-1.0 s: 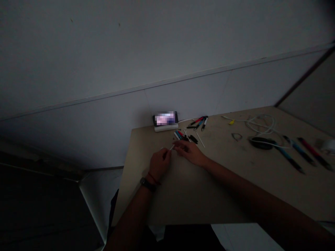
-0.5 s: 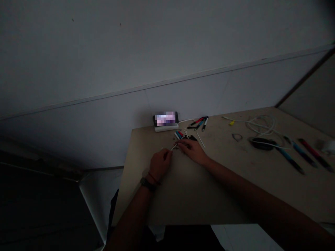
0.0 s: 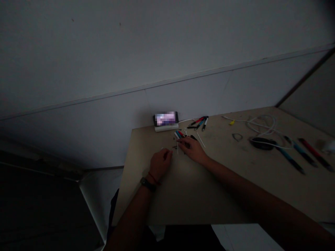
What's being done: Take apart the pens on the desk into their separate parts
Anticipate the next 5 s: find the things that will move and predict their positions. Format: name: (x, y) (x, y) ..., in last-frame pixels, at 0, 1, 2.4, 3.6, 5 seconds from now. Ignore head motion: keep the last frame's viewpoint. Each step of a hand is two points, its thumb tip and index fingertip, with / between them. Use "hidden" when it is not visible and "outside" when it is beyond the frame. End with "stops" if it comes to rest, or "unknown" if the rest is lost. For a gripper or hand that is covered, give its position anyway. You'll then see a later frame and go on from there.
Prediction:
left hand: (172, 152)/(171, 158) (172, 152)/(171, 158) (169, 149)/(171, 153) (166, 146)/(167, 148) (162, 144)/(167, 148)
right hand: (178, 144)/(176, 143) (175, 150)/(174, 153) (173, 154)/(173, 158) (172, 157)/(172, 159) (173, 152)/(173, 155)

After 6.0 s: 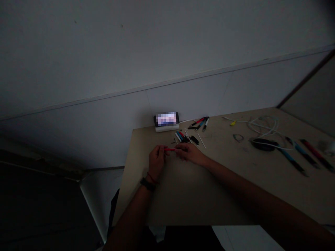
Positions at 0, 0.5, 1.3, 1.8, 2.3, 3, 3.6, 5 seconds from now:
red pen barrel: (170, 150) (173, 148) (175, 150) (175, 151) (175, 151) (176, 150) (176, 150) (182, 142)
left hand: (164, 145)/(168, 148) (171, 149)/(172, 149) (177, 156)/(177, 154) (176, 156)/(177, 154) (176, 157)/(177, 155) (175, 156)/(176, 156) (176, 156)/(176, 157) (173, 153)/(175, 156)
right hand: (174, 151)/(173, 152) (176, 146)/(176, 147) (178, 143)/(183, 139) (178, 144)/(181, 140) (177, 151)/(174, 152) (180, 144)/(177, 144) (180, 143)/(177, 144) (183, 139)/(181, 140)

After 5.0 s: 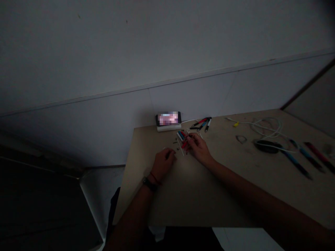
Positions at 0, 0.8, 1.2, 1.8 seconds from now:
red pen barrel: (185, 142) (179, 141) (171, 137) (171, 137)
left hand: (174, 152)/(176, 155) (176, 154)/(177, 153) (175, 153)/(177, 150) (173, 152)/(172, 146)
right hand: (186, 139)/(184, 140) (183, 142)/(183, 141) (181, 143)/(181, 144) (180, 145)/(180, 147)

